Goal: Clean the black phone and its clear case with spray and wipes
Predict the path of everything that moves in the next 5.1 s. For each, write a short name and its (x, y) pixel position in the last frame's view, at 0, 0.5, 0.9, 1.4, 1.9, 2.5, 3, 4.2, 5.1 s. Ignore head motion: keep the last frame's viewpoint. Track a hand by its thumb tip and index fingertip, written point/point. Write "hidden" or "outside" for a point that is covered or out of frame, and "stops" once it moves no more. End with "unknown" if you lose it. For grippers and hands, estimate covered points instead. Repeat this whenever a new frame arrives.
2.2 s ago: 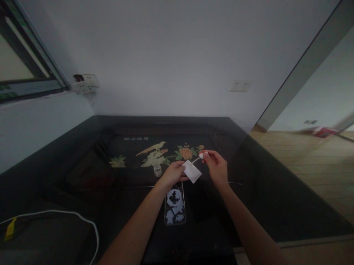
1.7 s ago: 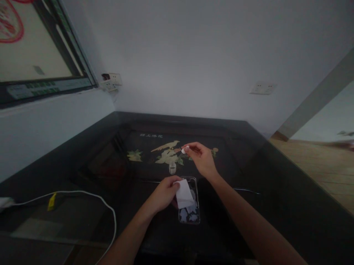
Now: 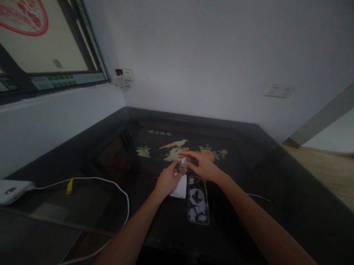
white folded wipe: (179, 188) (180, 189) (180, 189) (180, 189) (180, 189) (180, 189) (184, 193) (209, 166) (205, 194)
clear patterned phone case: (197, 199) (197, 199) (197, 199) (197, 199) (197, 199) (197, 199) (197, 199) (202, 191) (204, 185)
left hand: (185, 170)/(183, 165) (186, 170)/(183, 166) (185, 170)/(183, 165) (186, 170)/(184, 166) (186, 170)/(184, 166) (186, 170)/(183, 166) (187, 172)/(180, 167) (198, 179)/(199, 179) (199, 178)/(197, 175)
right hand: (184, 162)/(179, 154) (185, 162)/(179, 154) (182, 164)/(181, 157) (184, 164)/(181, 158) (185, 163)/(181, 157) (185, 164)/(181, 157) (197, 178)/(197, 178) (213, 171)/(208, 165) (216, 207)/(203, 204)

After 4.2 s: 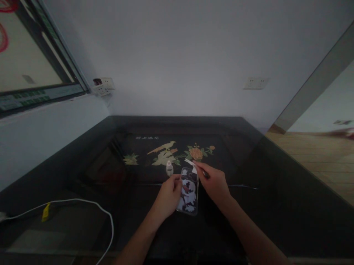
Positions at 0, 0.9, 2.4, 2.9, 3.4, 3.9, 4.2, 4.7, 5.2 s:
white folded wipe: (191, 165) (189, 193) (187, 187) (189, 177) (188, 179) (188, 183) (191, 182) (193, 179) (200, 172)
clear patterned phone case: (188, 191) (189, 184) (187, 185) (188, 186) (188, 186) (188, 188) (187, 192) (188, 190) (179, 184)
white spray pump cap: (169, 163) (169, 163) (169, 163) (169, 163) (169, 163) (161, 162) (164, 167) stops
left hand: (183, 180)/(185, 179) (183, 179)/(183, 175) (180, 176)/(179, 174) (181, 178)/(182, 175) (181, 178)/(181, 175) (182, 180)/(180, 168) (183, 183)/(181, 172) (185, 182)/(183, 172) (181, 173)/(191, 181)
right hand: (196, 169)/(191, 164) (200, 205)/(187, 204) (194, 196)/(183, 193) (195, 178)/(189, 173) (192, 185)/(185, 183) (198, 183)/(189, 186) (191, 186)/(187, 181) (196, 177)/(197, 172) (205, 175)/(201, 172)

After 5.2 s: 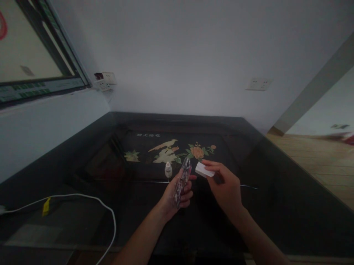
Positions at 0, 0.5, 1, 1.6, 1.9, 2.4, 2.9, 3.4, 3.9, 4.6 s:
white folded wipe: (204, 170) (184, 201) (203, 168) (188, 190) (182, 215) (204, 175) (199, 180) stops
clear patterned phone case: (182, 182) (185, 182) (184, 189) (184, 186) (184, 185) (193, 188) stops
left hand: (185, 171)/(194, 179) (184, 172)/(198, 184) (184, 171)/(203, 188) (183, 172)/(191, 189) (185, 172)/(201, 184) (193, 178)/(188, 168) (196, 184)/(196, 182) (195, 183)/(194, 180) (194, 180)/(193, 183) (193, 179)/(191, 183)
right hand: (209, 173)/(206, 171) (189, 203)/(181, 203) (209, 171)/(202, 168) (196, 191)/(185, 190) (190, 210)/(179, 210) (203, 172)/(204, 170) (197, 178)/(196, 176) stops

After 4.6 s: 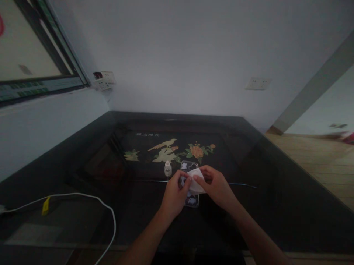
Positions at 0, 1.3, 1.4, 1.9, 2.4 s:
left hand: (192, 178)/(190, 182) (188, 179)/(189, 183) (187, 180)/(188, 184) (180, 184)/(180, 188) (171, 187)/(174, 191)

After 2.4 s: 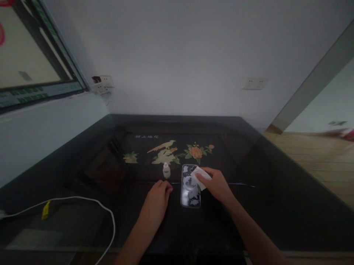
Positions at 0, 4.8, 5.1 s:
left hand: (170, 188)/(173, 192) (179, 216)/(181, 212) (184, 180)/(184, 176)
right hand: (197, 174)/(195, 170) (192, 176)/(192, 177) (194, 175)/(194, 177)

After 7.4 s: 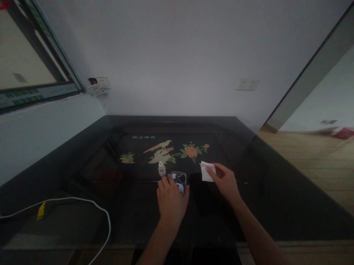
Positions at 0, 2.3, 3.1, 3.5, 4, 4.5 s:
white folded wipe: (207, 172) (212, 169) (212, 169) (214, 168) (213, 166) (188, 182)
clear patterned phone case: (178, 188) (178, 199) stops
black phone: (203, 194) hidden (211, 189) (207, 183) (193, 186) (189, 188)
right hand: (207, 169)/(206, 167) (212, 166)/(211, 164) (211, 166)/(211, 164) (214, 164)/(214, 163) (215, 164)/(213, 161) (194, 190)/(182, 181)

